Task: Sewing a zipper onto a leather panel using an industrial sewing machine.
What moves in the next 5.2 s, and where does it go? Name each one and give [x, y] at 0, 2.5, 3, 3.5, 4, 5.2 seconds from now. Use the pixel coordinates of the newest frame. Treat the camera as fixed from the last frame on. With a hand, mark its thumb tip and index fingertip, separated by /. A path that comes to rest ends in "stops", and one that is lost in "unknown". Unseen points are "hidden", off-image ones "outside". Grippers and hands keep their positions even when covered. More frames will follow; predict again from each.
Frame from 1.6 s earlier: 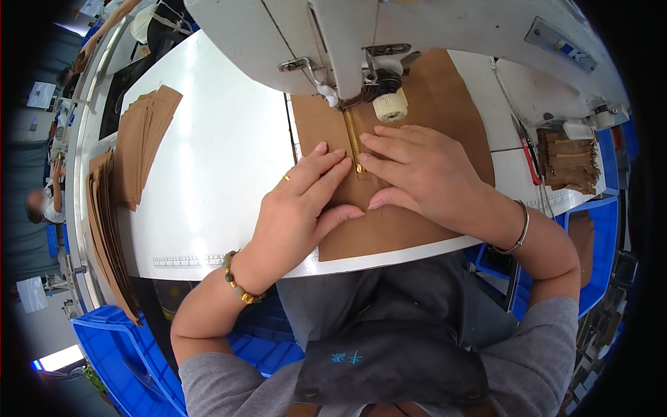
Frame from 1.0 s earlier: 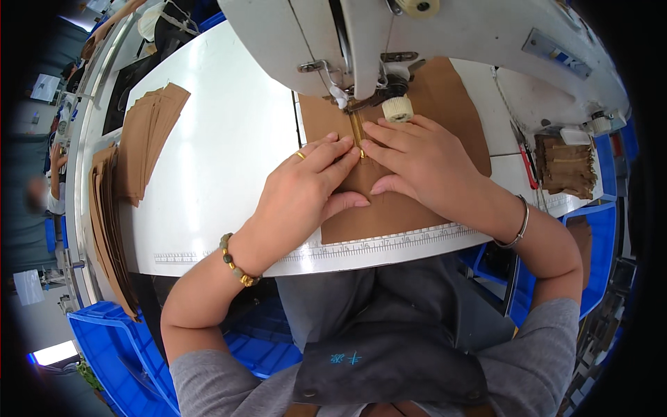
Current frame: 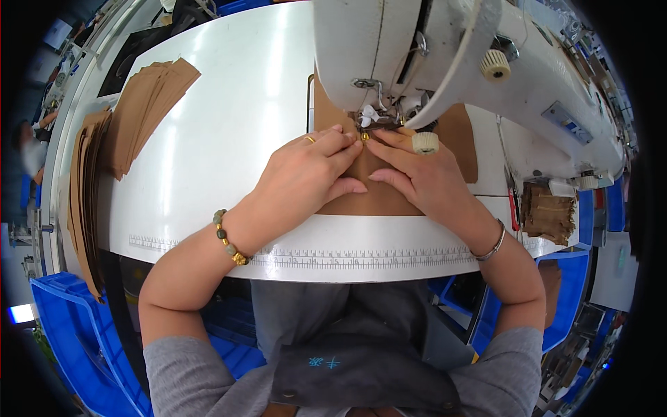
brown leather panel with zipper: [391, 148] [391, 141] [391, 143] [391, 139] [390, 138] [408, 183]
left hand: [357, 189]/[354, 145] [365, 181]/[362, 137] [366, 180]/[361, 136] [364, 179]/[359, 135] [363, 176]/[360, 136] [361, 307]/[361, 268]
right hand: [373, 176]/[371, 146] [616, 172]/[615, 165] [625, 167]/[620, 158] unknown

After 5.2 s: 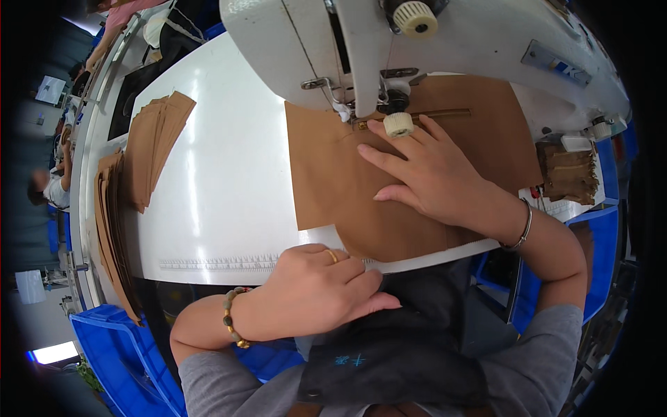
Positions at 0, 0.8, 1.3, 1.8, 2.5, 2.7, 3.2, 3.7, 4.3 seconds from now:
brown leather panel with zipper: [412, 167] [411, 171] [411, 167] [413, 165] [418, 155] [417, 154] [428, 145] [423, 141] [432, 139]
left hand: [380, 300]/[374, 261] [367, 202]/[348, 140] [367, 199]/[344, 137] [365, 193]/[343, 133] [372, 192]/[350, 133] [375, 188]/[352, 131] [372, 179]/[353, 128] [365, 160]/[363, 134] [385, 170]/[365, 125]
right hand: [380, 196]/[368, 151] [374, 187]/[367, 144] [373, 185]/[362, 140] [391, 136]/[391, 107] [412, 117]/[433, 119] [407, 142]/[438, 137] [337, 210]/[359, 95] [284, 167]/[362, 39] [307, 139]/[354, 51]

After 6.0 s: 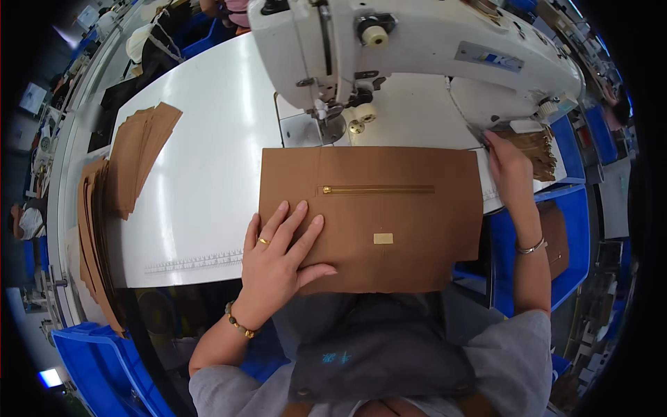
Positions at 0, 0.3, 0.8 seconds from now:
red-handled thread snips: [488, 146] [405, 164] [352, 149]
left hand: [331, 272]/[317, 219] [336, 273]/[321, 218] [336, 285]/[325, 231]
right hand: [493, 151]/[488, 132] [423, 165]/[412, 151] [362, 157]/[357, 145]

